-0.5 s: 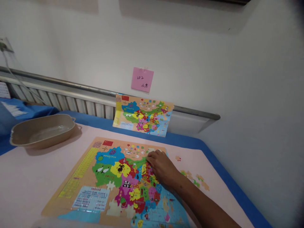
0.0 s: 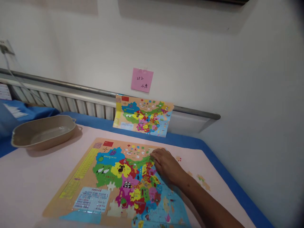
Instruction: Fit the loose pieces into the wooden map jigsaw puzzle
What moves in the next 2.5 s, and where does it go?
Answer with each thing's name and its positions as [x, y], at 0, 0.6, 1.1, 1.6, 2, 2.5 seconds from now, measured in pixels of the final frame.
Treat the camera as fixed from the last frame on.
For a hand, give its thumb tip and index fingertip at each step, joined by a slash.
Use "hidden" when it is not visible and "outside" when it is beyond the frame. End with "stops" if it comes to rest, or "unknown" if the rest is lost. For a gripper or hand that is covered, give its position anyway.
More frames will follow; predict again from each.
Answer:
right hand: [153, 159]/[152, 162] [158, 164]/[151, 162] [157, 163]/[152, 163] stops

